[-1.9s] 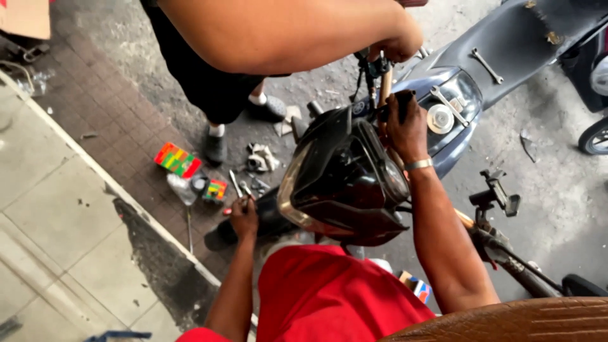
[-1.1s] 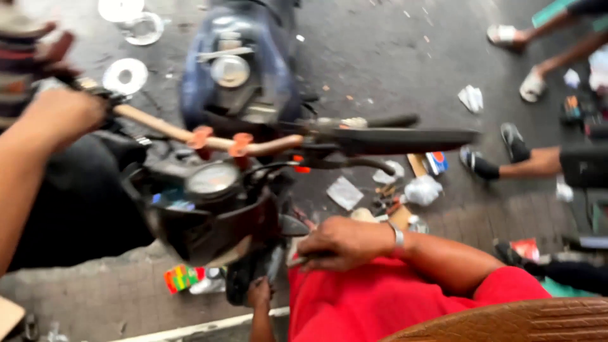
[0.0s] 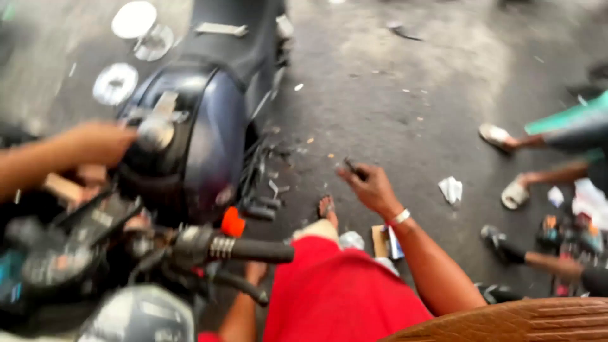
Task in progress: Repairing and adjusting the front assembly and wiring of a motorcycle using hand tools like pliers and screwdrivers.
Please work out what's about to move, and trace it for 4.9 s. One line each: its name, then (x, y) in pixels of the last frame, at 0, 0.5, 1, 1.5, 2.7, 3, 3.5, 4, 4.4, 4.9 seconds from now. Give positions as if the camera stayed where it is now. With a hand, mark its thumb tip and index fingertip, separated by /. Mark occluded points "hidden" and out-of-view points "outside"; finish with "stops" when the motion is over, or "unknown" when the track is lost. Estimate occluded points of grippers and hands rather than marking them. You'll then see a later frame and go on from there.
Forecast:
L-shaped metal hex wrench: (353, 169) (330, 128) (290, 26) outside (231, 16) (232, 6) stops
left hand: (272, 258)/(272, 265) (288, 241)/(288, 247) (318, 89)/(306, 85) (278, 4)/(255, 7) (332, 113)/(341, 133) (292, 112)/(294, 133) (312, 121)/(320, 145) (327, 142)/(322, 161) (324, 172)/(329, 185) (341, 167)/(346, 179)
right hand: (342, 174)/(353, 186) (331, 131)/(329, 131) (288, 32)/(290, 27) outside (228, 11)/(233, 8) (226, 1)/(232, 2) (246, 10)/(247, 11) (256, 55)/(257, 50) (273, 90)/(274, 81) (274, 89)/(272, 89)

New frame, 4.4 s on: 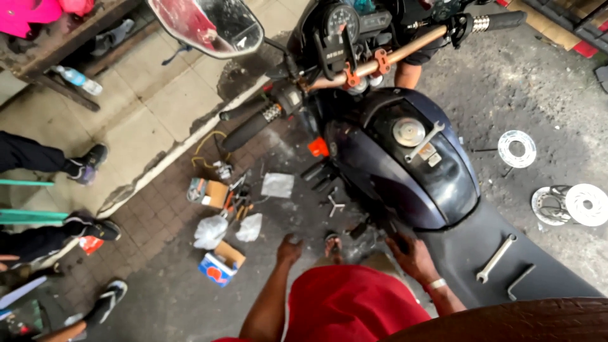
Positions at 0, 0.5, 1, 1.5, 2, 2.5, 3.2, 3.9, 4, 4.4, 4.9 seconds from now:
left hand: (303, 238)/(292, 234) (297, 255)/(286, 252) (314, 225)/(304, 219) (291, 252)/(282, 246) (314, 247)/(307, 238) (311, 255)/(302, 247) (309, 287)/(300, 283) (240, 288)/(202, 271) (202, 297)/(163, 293) (234, 301)/(212, 305) (242, 290)/(229, 297)
right hand: (388, 241)/(397, 249) (390, 243)/(393, 243) (416, 250)/(415, 253) (440, 254)/(434, 261) (410, 265)/(405, 271) (421, 266)/(421, 278) (407, 267)/(410, 274) (257, 260)/(263, 261) (261, 257)/(266, 253) (239, 230)/(246, 229) (239, 215)/(246, 213)

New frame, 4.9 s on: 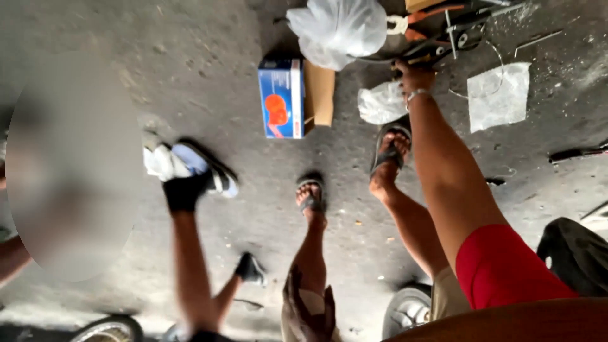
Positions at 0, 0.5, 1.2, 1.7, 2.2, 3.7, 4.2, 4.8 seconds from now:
yellow-handled pliers: (421, 61) (485, 204) hidden outside hidden hidden hidden hidden
left hand: (326, 281)/(296, 266) outside unknown
right hand: (397, 57)/(407, 66) (514, 237)/(484, 235) outside outside unknown

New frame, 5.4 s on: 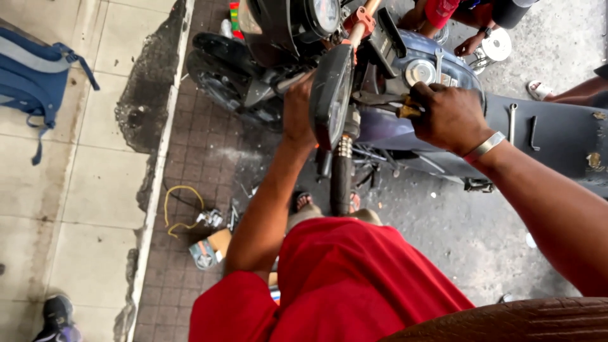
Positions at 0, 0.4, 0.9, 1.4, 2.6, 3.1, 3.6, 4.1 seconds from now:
yellow-handled pliers: (392, 103) (390, 112) (405, 110) (391, 132) (394, 127) (382, 104) (400, 94) (399, 117)
black-framed rear-view mirror: (333, 96) (338, 100) (324, 88) (344, 98) (377, 103) (406, 78) stops
black phone holder: (386, 43) (386, 43) (386, 43) (386, 43) (386, 43) (386, 43) (372, 66) (368, 71)
left hand: (342, 88)/(333, 92) (347, 86)/(337, 85) (340, 85)/(335, 68) (364, 85)/(362, 78) (374, 75)/(371, 76) (383, 68)/(377, 65) (354, 85)/(348, 85) (349, 95)/(337, 90)
right hand: (415, 116)/(420, 99) (397, 129)/(400, 118) (411, 132)/(424, 121) (389, 151)/(397, 147) (411, 136)/(413, 127) (390, 118)/(394, 100) (412, 109)/(416, 93) (406, 128)/(413, 128)

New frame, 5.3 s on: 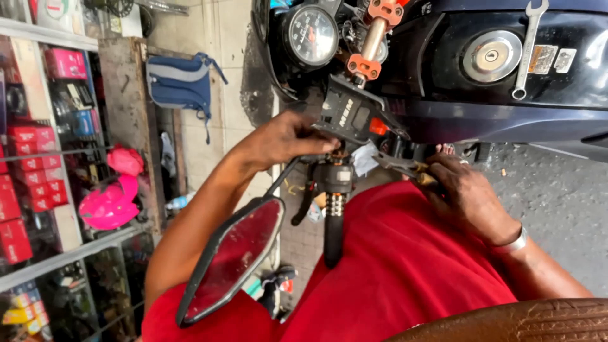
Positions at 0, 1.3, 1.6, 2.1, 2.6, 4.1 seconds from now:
yellow-handled pliers: (411, 170) (417, 170) (417, 141) hidden hidden hidden
black-framed rear-view mirror: (233, 260) (206, 245) (212, 254) (223, 260) (216, 251) (216, 251)
black phone holder: (350, 112) (336, 111) (336, 111) (336, 111) (334, 110) hidden
left hand: (333, 148)/(317, 149) (304, 151)/(307, 144) (300, 151)/(304, 146) (304, 161)/(305, 146) (301, 118)/(309, 121) (369, 262)/(361, 261)
right hand: (426, 187)/(424, 175) (423, 193)/(424, 180) (423, 163)/(425, 153) (367, 121)/(370, 104) (370, 114)/(365, 94) (434, 215)/(440, 207)

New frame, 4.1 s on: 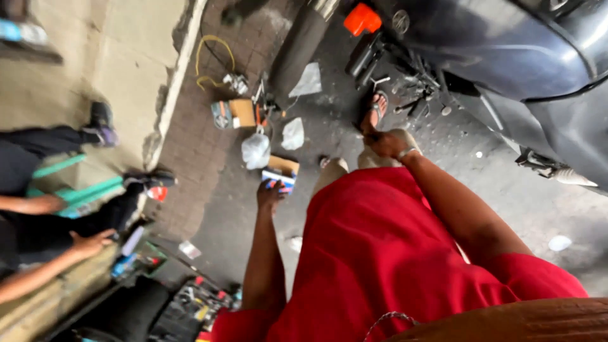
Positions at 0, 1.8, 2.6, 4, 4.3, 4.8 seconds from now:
Y-shaped socket wrench: (378, 84) (355, 136) (389, 140) (388, 17) outside outside
left hand: (280, 179)/(269, 177) (340, 174)/(341, 170) (233, 177)/(234, 157) outside outside outside
right hand: (368, 144)/(374, 140) (361, 137)/(357, 140) (367, 153)/(372, 141) (363, 12)/(357, 20) outside outside/(254, 3)

